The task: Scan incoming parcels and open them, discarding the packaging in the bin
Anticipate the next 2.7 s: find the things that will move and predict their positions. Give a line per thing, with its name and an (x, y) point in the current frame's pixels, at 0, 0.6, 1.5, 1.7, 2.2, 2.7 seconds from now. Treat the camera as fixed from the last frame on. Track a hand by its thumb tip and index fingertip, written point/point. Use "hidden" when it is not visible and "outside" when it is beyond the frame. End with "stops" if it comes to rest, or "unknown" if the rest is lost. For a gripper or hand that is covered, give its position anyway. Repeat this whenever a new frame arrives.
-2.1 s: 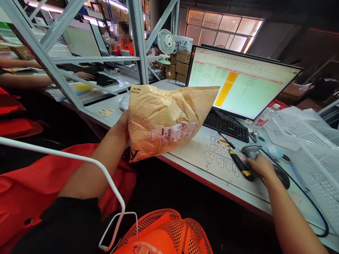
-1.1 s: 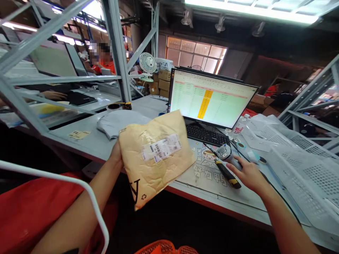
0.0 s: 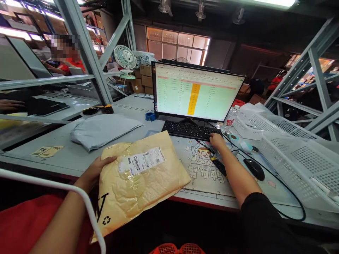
yellow padded mailer with black lettering: (139, 178) (136, 153) (166, 181) (166, 183) (162, 183) (158, 183)
black and yellow utility knife: (218, 165) (218, 166) (198, 170) (186, 177) (219, 161) (225, 171)
left hand: (120, 159)/(120, 157) (106, 151)/(105, 141) (169, 172)/(165, 164) (165, 170)/(163, 173) (159, 167)/(157, 169) (172, 165)/(170, 165)
right hand: (208, 139)/(209, 138) (218, 170)/(220, 160) (194, 172)/(191, 166) (186, 181)/(183, 173) (217, 162)/(220, 158) (176, 179)/(174, 173)

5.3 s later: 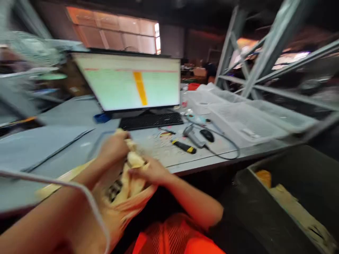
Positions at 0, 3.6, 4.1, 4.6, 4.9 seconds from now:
gray barcode scanner: (193, 136) (190, 136) (188, 134) (156, 161) (155, 157)
small yellow and translucent pouch: hidden (117, 155) (115, 156) (124, 163) (120, 163)
left hand: (127, 148)/(129, 145) (104, 153)/(117, 153) (82, 153)/(112, 147) (113, 169)/(110, 162) (107, 167)/(104, 162)
right hand: (125, 176)/(131, 170) (190, 137)/(195, 131) (187, 137)/(191, 135) (162, 174)/(165, 166) (161, 170)/(163, 164)

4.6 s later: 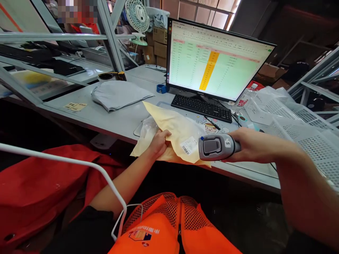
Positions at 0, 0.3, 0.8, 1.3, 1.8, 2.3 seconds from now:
gray barcode scanner: (218, 147) (217, 143) (238, 135) (224, 140) (220, 134) (236, 132)
small yellow and translucent pouch: (177, 133) (175, 131) (156, 116) (155, 116) (155, 116) (152, 111)
left hand: (171, 133)/(168, 127) (168, 130)/(165, 125) (154, 120)/(151, 113) (191, 159)/(192, 143) (190, 155)/(193, 139) (150, 125)/(157, 122)
right hand: (223, 161)/(222, 155) (220, 157)/(219, 152) (237, 150)/(233, 145) (227, 154)/(227, 151) (221, 146)/(221, 142) (233, 136)/(240, 133)

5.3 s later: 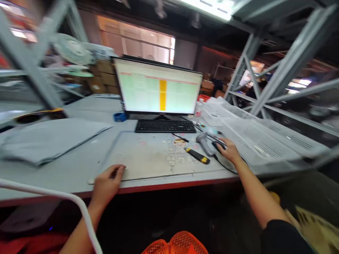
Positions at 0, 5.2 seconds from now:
left hand: (123, 169)/(123, 169) (151, 147)/(132, 128)

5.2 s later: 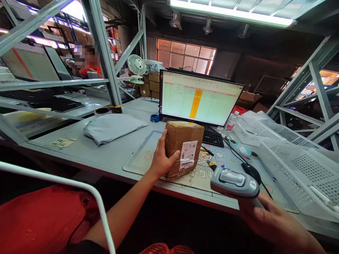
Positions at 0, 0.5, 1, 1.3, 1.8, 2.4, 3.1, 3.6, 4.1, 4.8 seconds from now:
gray barcode scanner: hidden (224, 186) (229, 158) (226, 161) (228, 162) stops
black and yellow utility knife: (213, 166) (213, 166) (213, 166) (213, 166) (213, 166) (213, 166) (218, 164) (213, 175) (217, 178) (221, 182)
taped brown cardboard box: (183, 149) (180, 151) (163, 151) (156, 151) (156, 149) (155, 150) (171, 163) (173, 165) (172, 165) (171, 158)

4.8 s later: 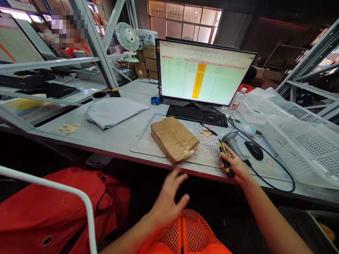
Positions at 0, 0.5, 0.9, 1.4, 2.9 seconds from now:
black and yellow utility knife: (226, 158) (215, 158) (216, 149) (230, 158) (229, 157)
left hand: (180, 189)/(179, 174) (172, 128)/(168, 119) (171, 153)/(162, 130) (171, 153)/(164, 132) (177, 138)/(178, 131)
right hand: (218, 153)/(221, 145) (206, 154)/(208, 142) (208, 153)/(206, 142) (225, 162)/(223, 147) (195, 149)/(192, 142)

